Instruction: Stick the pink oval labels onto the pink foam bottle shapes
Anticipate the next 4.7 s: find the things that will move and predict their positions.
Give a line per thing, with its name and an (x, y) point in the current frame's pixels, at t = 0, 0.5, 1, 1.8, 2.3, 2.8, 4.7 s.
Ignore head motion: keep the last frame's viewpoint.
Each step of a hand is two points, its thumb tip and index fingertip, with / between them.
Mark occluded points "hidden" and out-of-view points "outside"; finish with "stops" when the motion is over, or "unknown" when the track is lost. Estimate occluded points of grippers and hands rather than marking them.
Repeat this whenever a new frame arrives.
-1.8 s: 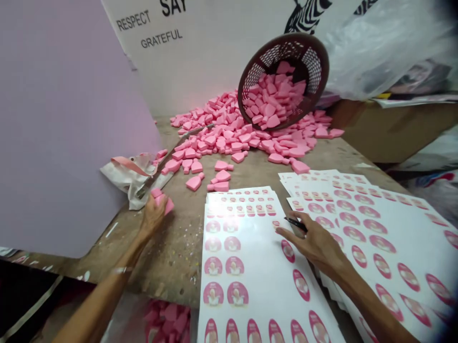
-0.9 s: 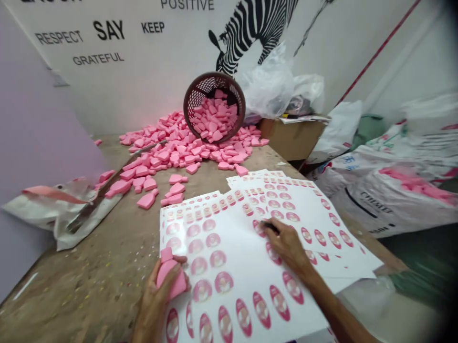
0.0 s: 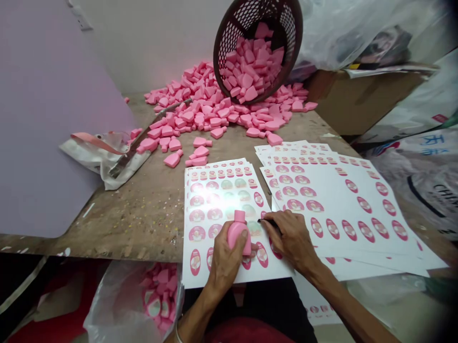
black tweezers: (268, 221) (267, 224) (269, 230) (261, 232) (251, 215) (202, 157) (254, 231)
pink foam bottle: (198, 162) (198, 162) (198, 162) (198, 162) (198, 162) (194, 160) (222, 239)
pale green label: (255, 229) (255, 229) (242, 236) (233, 239) (230, 243) hidden hidden
left hand: (249, 228)/(246, 227) (251, 227)/(247, 225) (221, 220)/(240, 221) (217, 220)/(240, 220) (249, 247)/(239, 230) (141, 276)/(145, 265) (205, 227)/(225, 227)
right hand: (264, 222)/(263, 220) (261, 225)/(266, 225) (255, 226)/(252, 222) (245, 230)/(242, 226) (236, 225)/(242, 200) (200, 161)/(201, 158) (238, 229)/(237, 224)

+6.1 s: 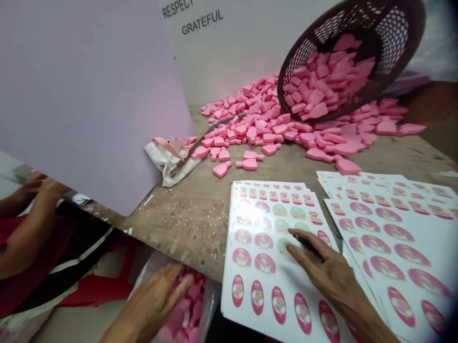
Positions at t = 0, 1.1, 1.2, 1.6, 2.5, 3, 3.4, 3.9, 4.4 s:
black tweezers: (309, 247) (289, 263) (287, 264) (289, 266) (287, 271) (293, 286) (291, 288) (323, 272) (288, 269)
pink foam bottle: (221, 170) (252, 268) (251, 267) (253, 267) (251, 265) (252, 271) (253, 270) (239, 264) (247, 269)
pink rounded label: (265, 264) (265, 264) (265, 264) (265, 264) (266, 265) (259, 279) (254, 277) (282, 254) (266, 263)
left hand: (193, 260)/(194, 259) (262, 259)/(259, 258) (263, 261)/(259, 259) (263, 261)/(260, 259) (259, 259)/(258, 259) (236, 251)/(256, 253) (235, 252)/(261, 255) (229, 250)/(246, 252) (244, 255)/(254, 255)
right hand: (289, 246)/(291, 232) (285, 261)/(285, 260) (284, 261)/(285, 263) (283, 262)/(285, 268) (278, 268)/(285, 271) (275, 278)/(268, 265) (270, 279)/(265, 269) (297, 261)/(295, 254) (278, 263)/(290, 268)

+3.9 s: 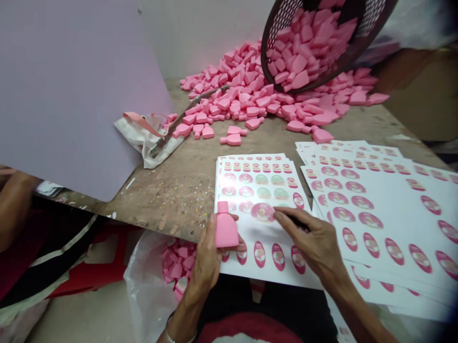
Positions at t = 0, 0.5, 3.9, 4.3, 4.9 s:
black tweezers: (296, 221) (268, 225) (234, 137) (255, 174) (312, 209)
pink foam bottle: (232, 140) (232, 140) (227, 137) (230, 164) (289, 217)
pink rounded label: (263, 212) (250, 224) hidden hidden hidden
left hand: (215, 215)/(231, 216) (228, 218)/(239, 218) (202, 218)/(206, 221) (233, 166)/(237, 166) (297, 209)/(290, 210)
right hand: (275, 216)/(273, 211) (260, 222)/(270, 224) (227, 139)/(232, 135) (238, 157)/(245, 174) (307, 209)/(306, 209)

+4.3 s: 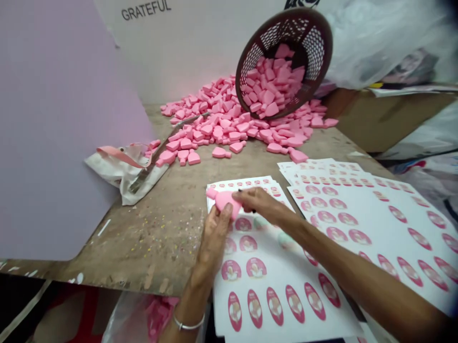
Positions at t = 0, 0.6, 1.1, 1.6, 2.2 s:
black tweezers: (250, 208) (310, 238) (307, 239) (308, 241) (334, 270)
pink foam bottle: (225, 202) (328, 264) (348, 275) (353, 297) (347, 325)
pale green label: hidden (277, 222) (277, 222) (277, 222) (286, 259)
left hand: (229, 205)/(231, 200) (300, 245)/(291, 244) (306, 248)/(294, 245) (309, 251)/(297, 255) (269, 250)/(292, 249)
right hand: (231, 191)/(240, 207) (306, 239)/(304, 238) (306, 237)/(305, 239) (301, 238)/(305, 238) (316, 263)/(303, 252)

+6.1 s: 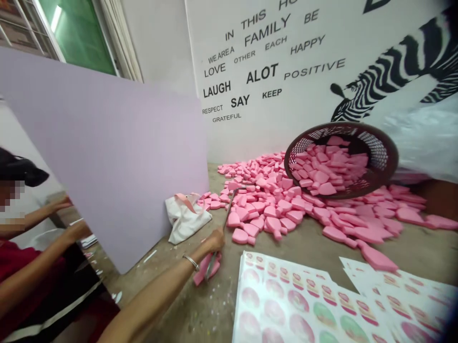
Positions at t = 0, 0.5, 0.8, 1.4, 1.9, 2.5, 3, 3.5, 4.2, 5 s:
pink foam bottle: hidden (199, 286) (199, 286) (219, 291) outside outside outside outside outside outside
bent metal rod: hidden (217, 240) (198, 219) (204, 227) stops

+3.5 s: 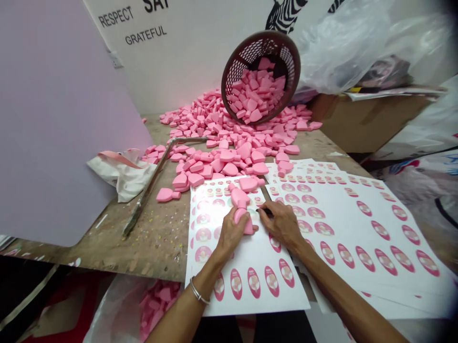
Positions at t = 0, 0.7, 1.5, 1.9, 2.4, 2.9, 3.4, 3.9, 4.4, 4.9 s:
black tweezers: (266, 212) (261, 212) (269, 235) (267, 234) (264, 233) (254, 223) (243, 199) (250, 208) (248, 214) (249, 214)
pink foam bottle: (243, 221) (243, 220) (239, 230) (239, 230) (238, 231) (238, 242) (148, 242) (154, 233) stops
pink foam bottle: (239, 197) (239, 197) (239, 197) (239, 197) (239, 197) (239, 197) (235, 199) (223, 222) stops
pale green label: (254, 216) (252, 216) (240, 236) (239, 235) (239, 235) (236, 249) (149, 241) (153, 234) stops
left hand: (252, 211)/(249, 210) (250, 210)/(248, 207) (219, 213)/(247, 219) (219, 213)/(246, 218) (222, 214)/(245, 218) (250, 260)/(244, 241) (183, 223)/(184, 221) (231, 214)/(230, 214) stops
right hand: (262, 210)/(261, 212) (257, 211)/(260, 211) (250, 230)/(248, 224) (249, 230)/(247, 226) (248, 231)/(246, 227) (238, 233)/(244, 209) (230, 210)/(241, 201) (249, 207)/(250, 209) (245, 212)/(247, 215) (243, 213)/(247, 213)

